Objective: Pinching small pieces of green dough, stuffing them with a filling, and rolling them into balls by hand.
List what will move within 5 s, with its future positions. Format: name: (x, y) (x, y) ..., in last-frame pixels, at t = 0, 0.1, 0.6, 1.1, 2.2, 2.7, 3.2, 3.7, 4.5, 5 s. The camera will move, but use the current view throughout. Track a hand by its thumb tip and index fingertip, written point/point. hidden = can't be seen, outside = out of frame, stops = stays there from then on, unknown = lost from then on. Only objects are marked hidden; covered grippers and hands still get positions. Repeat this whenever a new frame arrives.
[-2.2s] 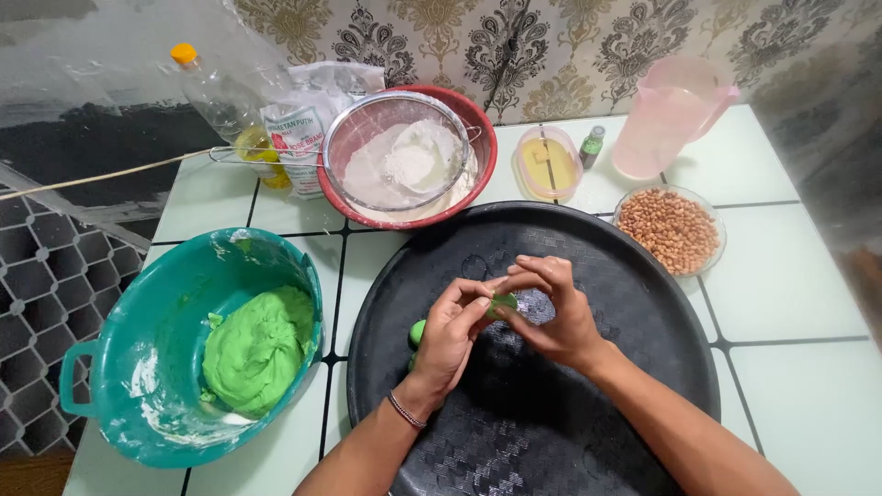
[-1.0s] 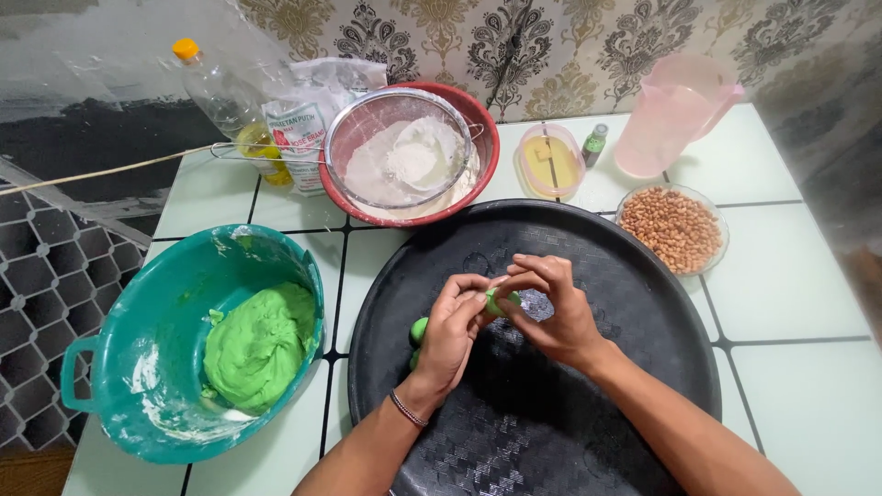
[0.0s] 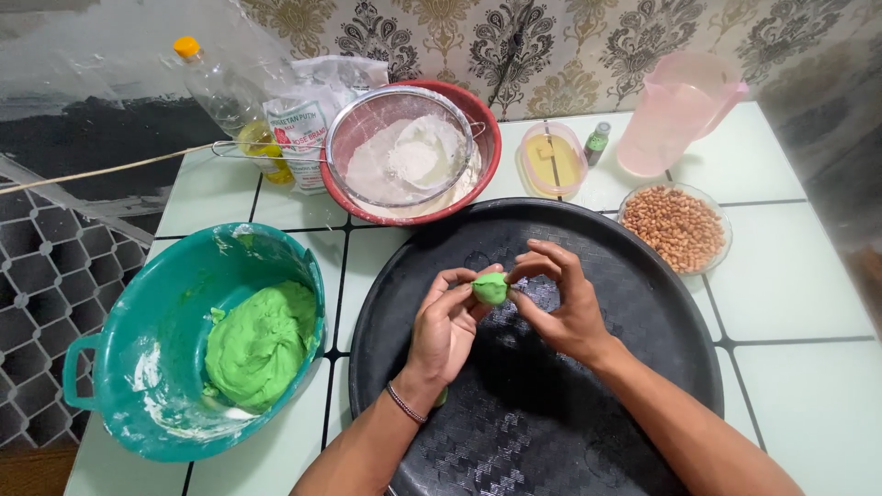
green dough ball: (491, 288) (492, 290) (489, 287) (491, 287) (503, 295) (507, 299) (495, 295) (495, 296) (490, 311) (495, 316)
left hand: (471, 284)/(473, 276) (470, 289)/(473, 283) (473, 290)/(470, 268) (473, 286)/(470, 278) (487, 294)/(488, 281) (494, 295)/(493, 285) (479, 285)/(479, 282) (490, 291)/(478, 285) (468, 280)/(502, 275) (459, 265)/(507, 296)
right hand: (509, 293)/(530, 239) (514, 288)/(532, 238) (513, 290)/(542, 233) (518, 288)/(555, 229) (503, 300)/(549, 241) (519, 293)/(554, 240) (511, 293)/(541, 241) (506, 285)/(542, 222) (495, 323)/(483, 300) (491, 338)/(482, 297)

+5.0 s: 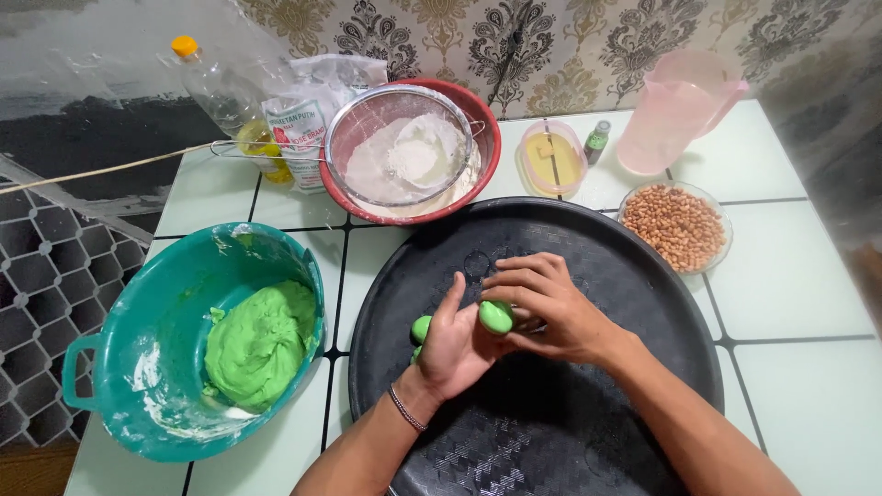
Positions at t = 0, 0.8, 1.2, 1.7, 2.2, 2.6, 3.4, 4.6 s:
green dough ball: (496, 317) (494, 289) (495, 292) (492, 288) (492, 291) (491, 309) (508, 283) (495, 281)
left hand: (460, 265)/(508, 297) (476, 286)/(478, 276) (488, 285)/(489, 281) (481, 277)/(472, 263) (474, 279)/(478, 273) (474, 281)/(473, 287) (501, 304)/(497, 267) (482, 288)/(472, 264)
right hand: (492, 338)/(483, 298) (497, 310)/(492, 268) (499, 308)/(489, 272) (503, 302)/(488, 271) (499, 308)/(488, 274) (498, 326)/(482, 286) (510, 304)/(507, 261) (497, 305)/(495, 269)

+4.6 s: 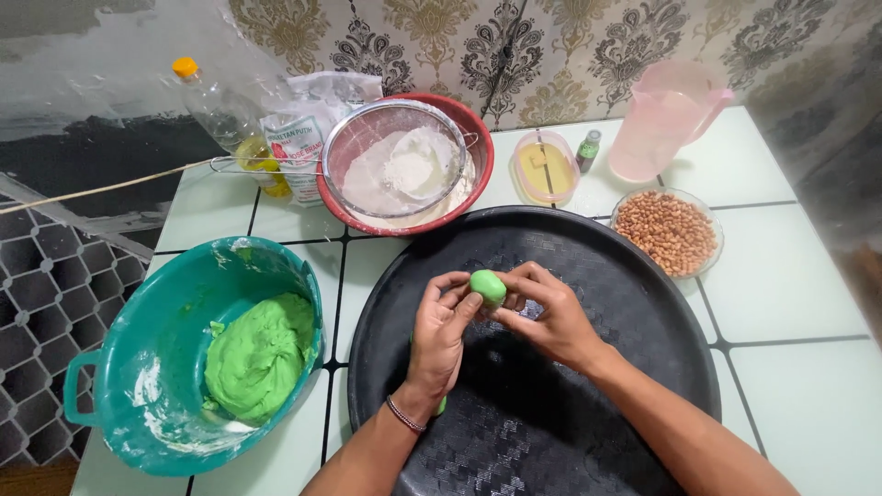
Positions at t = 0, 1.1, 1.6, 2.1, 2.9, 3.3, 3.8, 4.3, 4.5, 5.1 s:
green dough ball: (488, 288) (498, 287) (496, 287) (505, 296) (499, 292) (493, 306) (473, 351) (483, 346) hidden hidden
left hand: (476, 295)/(466, 272) (490, 303)/(488, 278) (470, 290)/(482, 281) (492, 302)/(495, 282) (481, 296)/(487, 283) (452, 282)/(485, 275) (420, 273)/(504, 270) (430, 279)/(477, 277) (448, 285)/(514, 279) (451, 290)/(551, 281)
right hand: (490, 311)/(488, 276) (503, 298)/(501, 266) (503, 299)/(509, 282) (497, 302)/(499, 270) (496, 306)/(493, 270) (493, 316)/(480, 283) (474, 368)/(453, 336) (475, 359)/(448, 300) (461, 360)/(426, 321) (497, 432)/(433, 370)

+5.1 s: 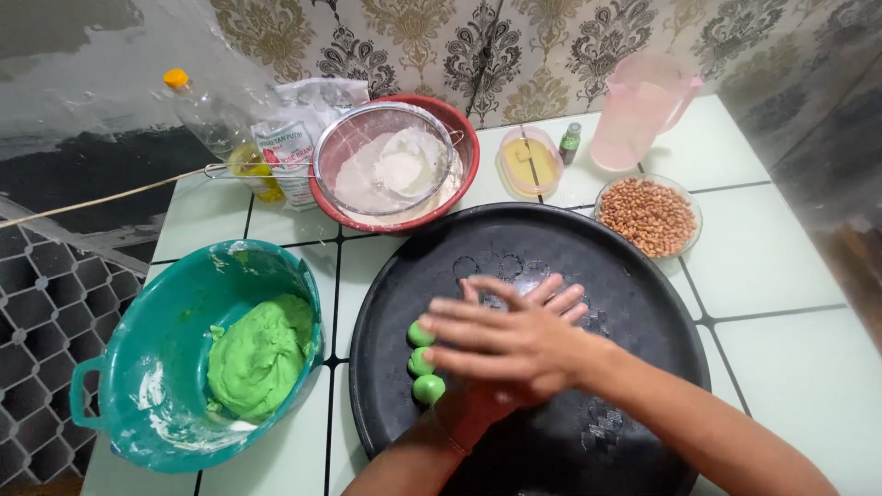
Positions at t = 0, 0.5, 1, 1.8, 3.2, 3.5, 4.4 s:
left hand: (443, 276)/(537, 262) (441, 282)/(533, 258) (449, 278)/(549, 269) (482, 287)/(481, 263) (449, 257)/(525, 239) (439, 272)/(527, 257) (423, 281)/(514, 253)
right hand: (492, 400)/(429, 349) (501, 412)/(439, 368) (534, 339)/(461, 299) (430, 327)/(444, 271) (470, 362)/(435, 316) (456, 365)/(434, 334) (481, 379)/(442, 352)

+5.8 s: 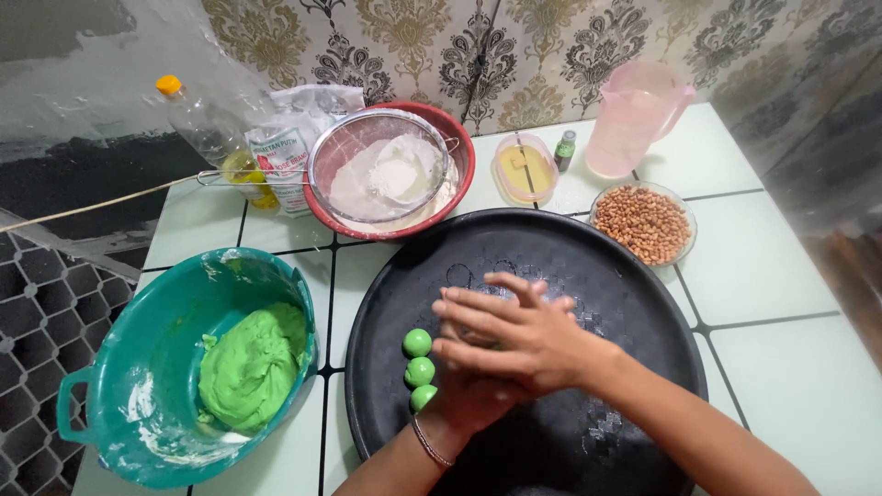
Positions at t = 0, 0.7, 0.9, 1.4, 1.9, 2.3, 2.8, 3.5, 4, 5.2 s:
green dough ball: hidden hidden hidden (466, 328) (470, 322) (477, 332) (488, 348) (485, 342) (472, 339) (461, 331)
left hand: (443, 288)/(523, 266) (428, 264)/(531, 247) (415, 267)/(521, 236) (377, 257)/(478, 211) (383, 251)/(478, 207) (400, 256)/(493, 213) (405, 262)/(515, 228) (433, 266)/(509, 236) (390, 269)/(487, 241) (371, 262)/(463, 219)
right hand: (482, 373)/(433, 352) (476, 335)/(444, 307) (489, 376)/(435, 335) (470, 357)/(465, 303) (492, 355)/(483, 290) (433, 371)/(405, 321) (510, 378)/(452, 312) (481, 378)/(439, 301) (572, 299)/(470, 268) (540, 354)/(486, 287)

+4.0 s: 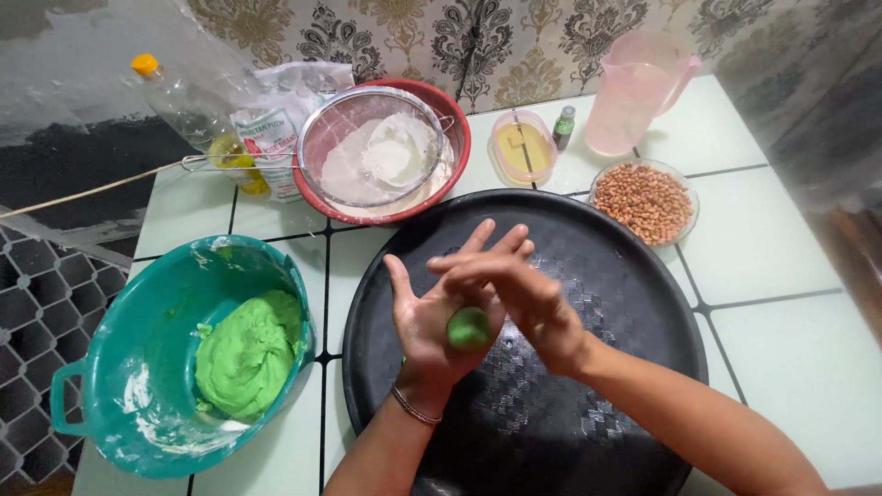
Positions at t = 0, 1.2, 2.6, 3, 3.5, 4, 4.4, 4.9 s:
green dough ball: (469, 328) (456, 321) (438, 297) (412, 302) stops
left hand: (382, 258)/(482, 226) (363, 251)/(457, 204) (371, 276)/(364, 253) (368, 289)/(359, 270) stops
right hand: (571, 286)/(464, 256) (537, 345)/(480, 275) (436, 316)/(433, 294) (424, 316)/(403, 295) (441, 304)/(412, 299) (439, 298)/(397, 288) (439, 311)/(391, 267) (445, 311)/(418, 265)

